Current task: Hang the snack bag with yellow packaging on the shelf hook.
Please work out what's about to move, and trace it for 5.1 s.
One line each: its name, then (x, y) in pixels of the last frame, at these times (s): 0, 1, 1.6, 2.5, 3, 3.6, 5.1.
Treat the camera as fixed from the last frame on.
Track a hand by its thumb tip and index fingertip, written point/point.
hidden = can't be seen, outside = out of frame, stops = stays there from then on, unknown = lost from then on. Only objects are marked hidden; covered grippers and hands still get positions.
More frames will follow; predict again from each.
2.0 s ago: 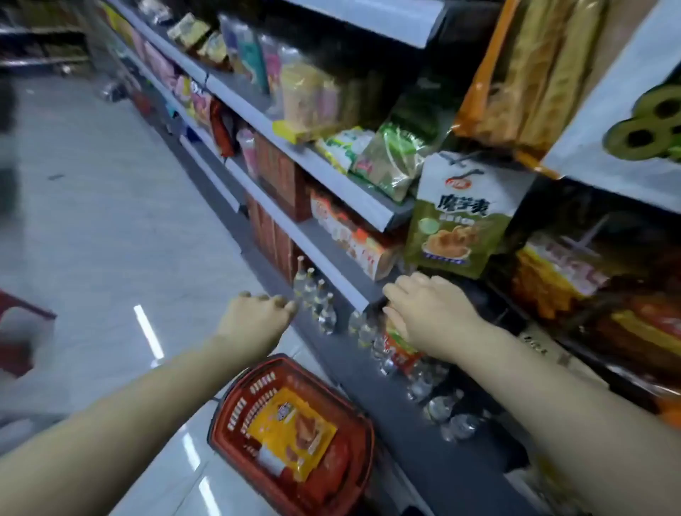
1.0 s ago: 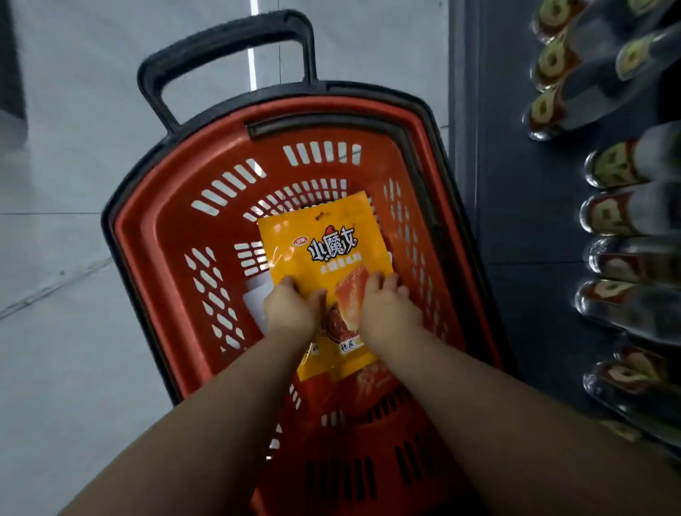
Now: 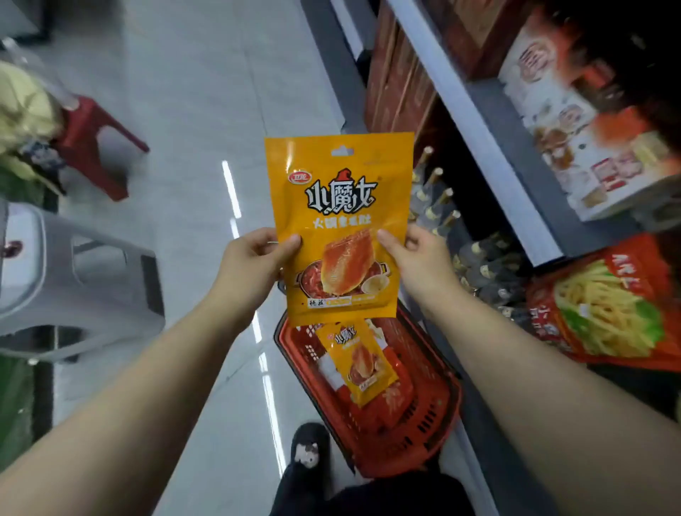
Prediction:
yellow snack bag: (358, 361) (358, 361) (358, 361) (358, 361) (358, 361) (358, 361) (346, 276)

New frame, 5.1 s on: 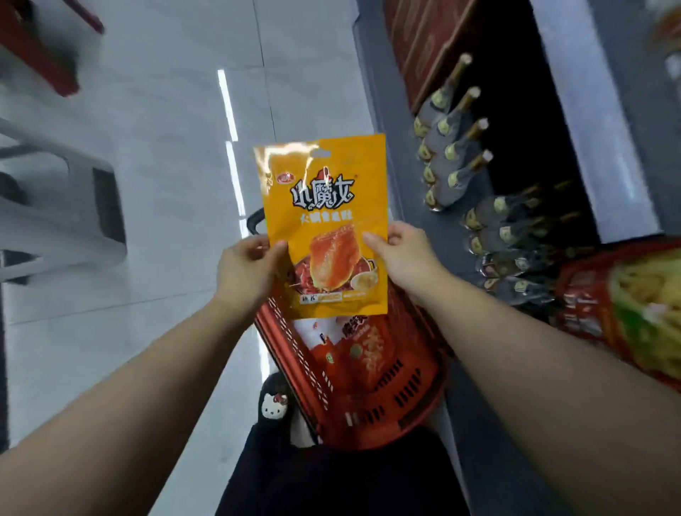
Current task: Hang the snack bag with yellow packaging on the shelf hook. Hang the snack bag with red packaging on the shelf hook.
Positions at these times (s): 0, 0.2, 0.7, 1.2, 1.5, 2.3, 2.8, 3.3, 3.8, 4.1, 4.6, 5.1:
yellow snack bag: (328, 226) (329, 3) hidden hidden hidden hidden hidden hidden hidden hidden hidden hidden
red and white snack bag: (360, 349) (360, 349) (360, 349) (360, 349) (360, 349) (360, 349) (360, 349) (360, 349) (360, 349) (355, 334) (339, 332) (338, 223)
left hand: (286, 244)/(290, 256) (190, 30)/(200, 54) unknown
right hand: (362, 234)/(377, 251) (426, 31)/(454, 116) unknown

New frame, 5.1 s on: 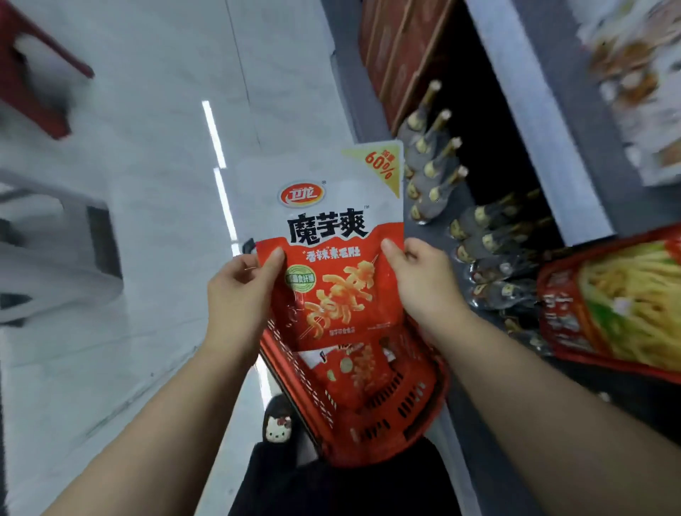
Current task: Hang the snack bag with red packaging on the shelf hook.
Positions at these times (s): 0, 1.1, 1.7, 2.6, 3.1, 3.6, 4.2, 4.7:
red and white snack bag: (353, 370) (353, 370) (353, 370) (353, 370) (353, 370) (353, 370) (353, 370) (351, 353)

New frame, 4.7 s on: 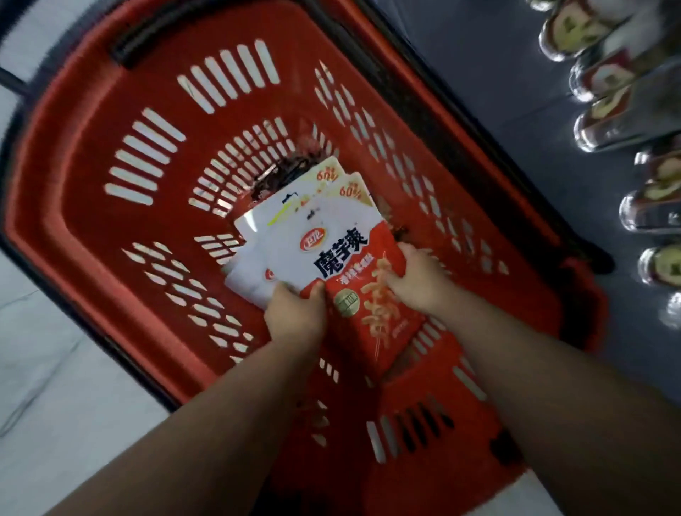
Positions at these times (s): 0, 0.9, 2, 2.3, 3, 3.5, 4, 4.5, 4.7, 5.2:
red and white snack bag: (351, 277) (406, 428) hidden hidden hidden hidden hidden hidden hidden hidden
left hand: (318, 280)/(300, 294) (370, 430)/(338, 431) unknown
right hand: (378, 271)/(396, 250) (440, 443)/(468, 443) unknown

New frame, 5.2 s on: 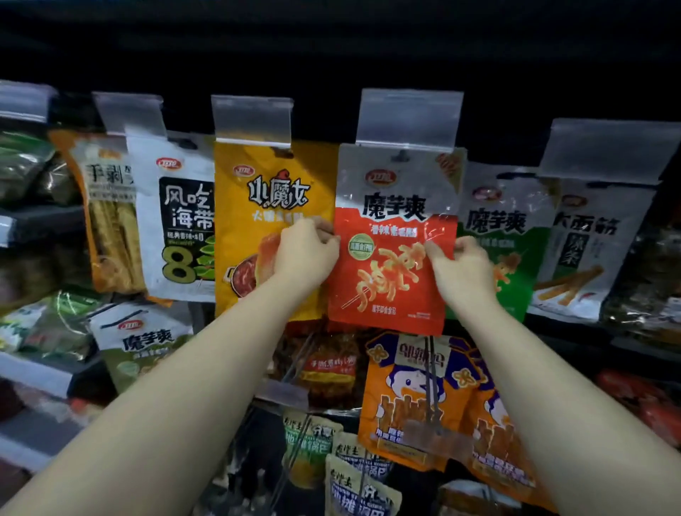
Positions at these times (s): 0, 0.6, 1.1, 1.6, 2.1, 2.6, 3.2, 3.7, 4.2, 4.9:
red and white snack bag: (394, 239) hidden hidden hidden hidden hidden (340, 244) (340, 244) hidden hidden
red and white snack bag: outside outside outside outside outside outside (148, 288) (389, 306) (390, 253) (393, 240)
left hand: (339, 231)/(334, 228) outside outside outside outside outside (25, 288)/(31, 309) (324, 271)/(314, 290) (328, 222)/(322, 235) (340, 235)/(329, 246)
right hand: (428, 235)/(437, 243) outside outside outside outside outside (223, 280)/(231, 303) (451, 287)/(453, 316) (453, 236)/(444, 256) (439, 238)/(445, 245)

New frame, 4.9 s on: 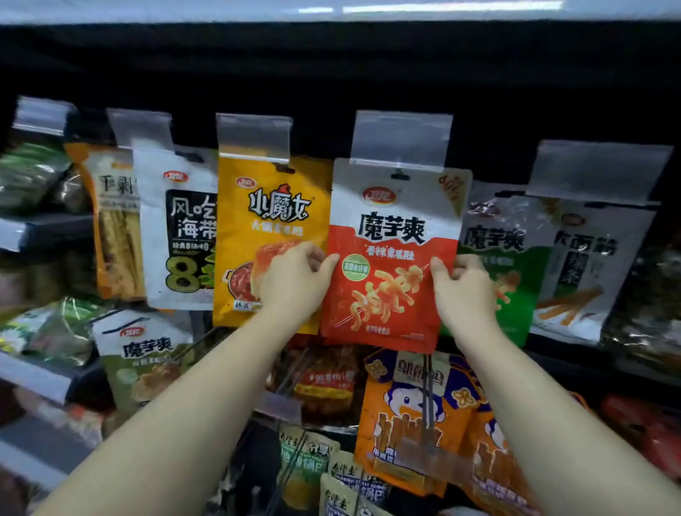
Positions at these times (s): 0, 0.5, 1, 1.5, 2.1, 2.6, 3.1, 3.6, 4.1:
red and white snack bag: (390, 255) (314, 341) stops
red and white snack bag: outside outside outside outside outside outside outside (198, 344) (392, 306)
left hand: (338, 249)/(327, 259) outside outside outside outside outside outside (121, 354)/(118, 367) (332, 280)/(329, 296)
right hand: (436, 255)/(442, 262) outside outside outside outside outside outside (268, 339)/(268, 361) (456, 296)/(447, 312)

